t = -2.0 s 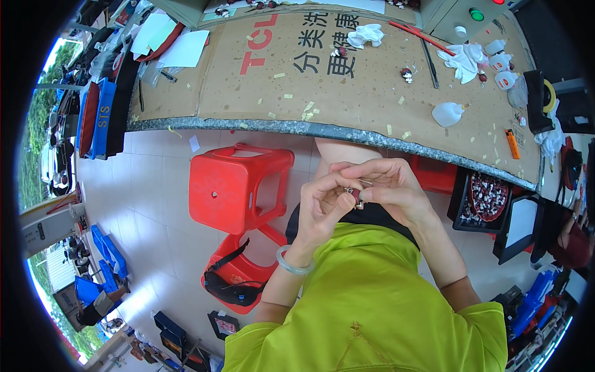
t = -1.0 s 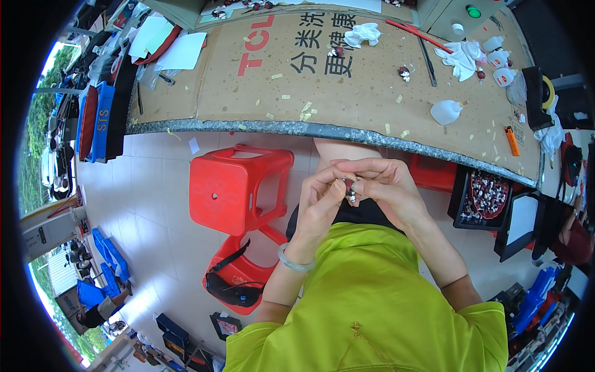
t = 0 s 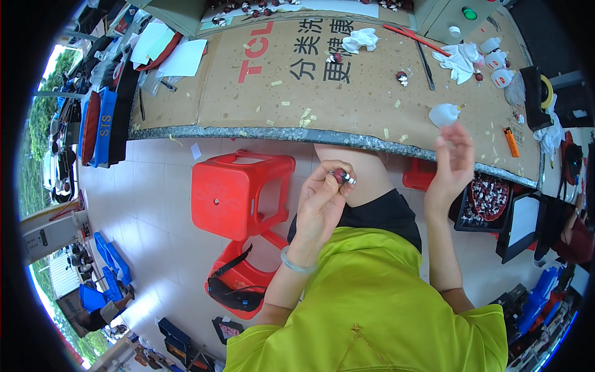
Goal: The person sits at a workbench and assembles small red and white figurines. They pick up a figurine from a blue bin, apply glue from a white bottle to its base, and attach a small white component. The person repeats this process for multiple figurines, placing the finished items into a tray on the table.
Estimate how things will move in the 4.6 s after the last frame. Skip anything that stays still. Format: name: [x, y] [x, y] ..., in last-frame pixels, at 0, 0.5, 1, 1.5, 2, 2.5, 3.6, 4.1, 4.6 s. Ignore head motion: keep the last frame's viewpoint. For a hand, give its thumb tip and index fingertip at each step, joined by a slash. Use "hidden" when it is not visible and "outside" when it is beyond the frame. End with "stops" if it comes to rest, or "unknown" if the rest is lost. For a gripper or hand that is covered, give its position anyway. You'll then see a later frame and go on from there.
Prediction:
white glue bottle: [444, 114] [443, 112] [412, 185] [401, 195] [399, 197] [404, 196] [435, 111] stops
red and white figurine: [342, 177] [348, 173] [351, 172] [343, 175] [343, 176] [340, 177] [339, 194] [352, 202] [356, 205]
left hand: [329, 177]/[346, 168] [334, 175]/[348, 160] [349, 176]/[350, 159] [341, 179]/[344, 161] [342, 179]/[345, 162] [341, 180]/[341, 165] [343, 196]/[333, 187] [353, 200]/[351, 194] [357, 207]/[354, 195]
right hand: [433, 140]/[449, 125] [433, 112]/[444, 96] [396, 197]/[416, 167] [385, 203]/[404, 176] [383, 206]/[402, 178] [389, 204]/[405, 173] [428, 116]/[447, 94] [414, 180]/[417, 129] [365, 203]/[345, 174]

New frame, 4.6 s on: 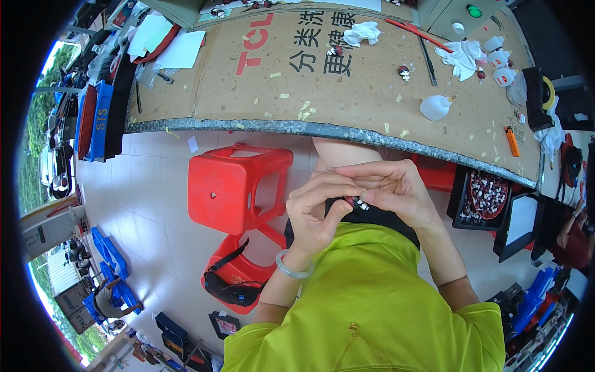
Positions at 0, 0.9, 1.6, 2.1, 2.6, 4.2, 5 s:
red and white figurine: [356, 201] [347, 197] [344, 195] [341, 197] [341, 193] [338, 190] [345, 187]
left hand: [357, 203]/[354, 190] [352, 201]/[338, 166] [348, 200]/[332, 167] [345, 199]/[331, 170] [343, 196]/[331, 167] [342, 194]/[330, 164] [351, 195]/[334, 165]
right hand: [365, 199]/[345, 169] [358, 200]/[340, 167] [355, 201]/[337, 169] [353, 200]/[337, 171] [352, 197]/[337, 168] unknown

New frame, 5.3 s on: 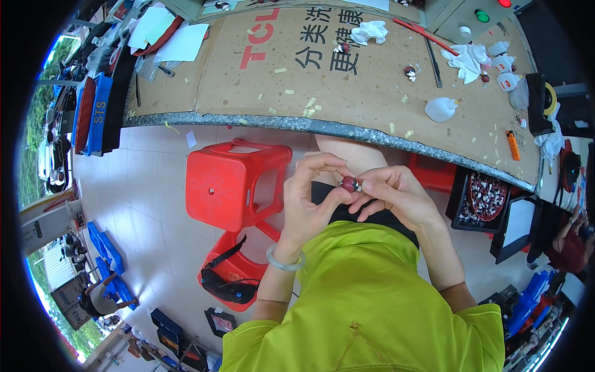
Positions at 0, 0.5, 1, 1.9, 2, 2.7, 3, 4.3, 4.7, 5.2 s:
red and white figurine: [351, 184] [353, 187] [348, 184] [350, 177] [350, 178] [286, 167] hidden hidden hidden hidden
left hand: [356, 194]/[337, 162] [356, 197]/[339, 166] [346, 183]/[336, 159] [353, 190]/[336, 153] [355, 190]/[338, 152] [270, 166]/[281, 152] [247, 167]/[259, 163] [260, 155]/[272, 155] [259, 155]/[271, 154] [256, 156]/[258, 149]
right hand: [365, 184]/[349, 185] [361, 194]/[350, 189] [362, 187]/[345, 196] [356, 189]/[361, 177] [357, 189]/[363, 177] [337, 27]/[337, 24] outside outside outside outside

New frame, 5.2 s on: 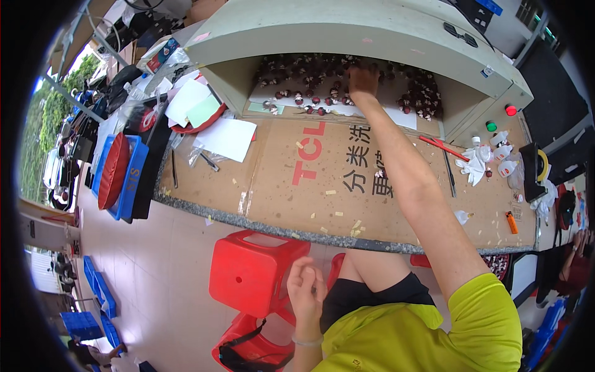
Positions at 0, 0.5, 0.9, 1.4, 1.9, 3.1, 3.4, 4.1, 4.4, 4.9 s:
white glue bottle: [462, 217] [462, 217] [462, 217] [456, 222] [450, 278] [442, 275] [440, 276] [436, 275] [437, 274] [433, 278]
red and white figurine: hidden [395, 254] [410, 270] [406, 266] [401, 261] [389, 270] [391, 266] stops
left hand: [311, 268]/[312, 261] [384, 267]/[380, 248] [408, 274]/[407, 262] [404, 274]/[404, 260] [401, 267]/[401, 251] [383, 269]/[387, 257] [389, 268]/[391, 256] stops
right hand: [353, 74]/[352, 71] [399, 256]/[414, 235] [447, 256]/[477, 237] [447, 224]/[456, 204] [434, 287]/[451, 264] [428, 284]/[442, 260] [424, 284]/[440, 261] [421, 283]/[436, 260] [422, 282]/[437, 259] [418, 283]/[433, 262]

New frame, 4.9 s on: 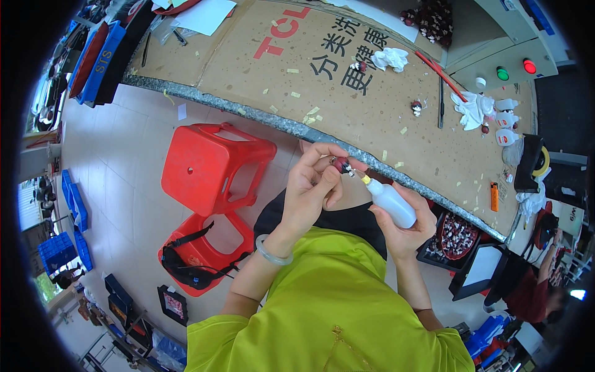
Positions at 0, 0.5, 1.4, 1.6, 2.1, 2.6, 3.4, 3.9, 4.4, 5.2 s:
white glue bottle: [391, 203] [389, 204] [412, 194] [409, 197] [401, 201] [393, 206] [388, 209] [388, 208] [406, 197] [430, 147]
red and white figurine: hidden hidden [311, 194] [308, 195] [314, 195] [312, 197] [310, 194] [310, 194] [303, 198] [299, 204]
red and white figurine: [343, 166] [342, 166] [337, 178] [334, 179] [341, 176] [342, 177] [340, 175] [340, 176] [332, 186] [325, 194]
right hand: [372, 206]/[397, 185] [370, 207]/[395, 186] [394, 204]/[411, 177] [392, 206]/[408, 178] [382, 211]/[405, 183] [374, 211]/[398, 188] [370, 210]/[393, 189] [370, 211]/[393, 188] [391, 204]/[406, 172] [423, 146]/[436, 138]

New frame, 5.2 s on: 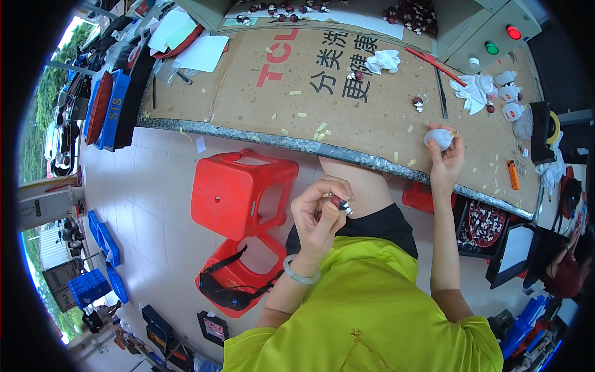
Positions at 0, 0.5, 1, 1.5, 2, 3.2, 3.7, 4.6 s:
red and white figurine: [340, 203] [340, 203] [350, 199] [352, 200] [352, 194] [356, 193] [310, 185] [297, 187]
left hand: [335, 201]/[346, 196] [332, 202]/[346, 197] [346, 196]/[354, 192] [351, 194]/[354, 190] [351, 192]/[354, 182] [347, 189]/[360, 184] [301, 183]/[318, 180] [293, 164]/[299, 163]
right hand: [431, 140]/[442, 129] [429, 140]/[450, 124] [409, 203]/[420, 186] [361, 206]/[363, 195] [362, 204]/[366, 194] [372, 194]/[356, 203] [355, 74]/[349, 76] [344, 8]/outside

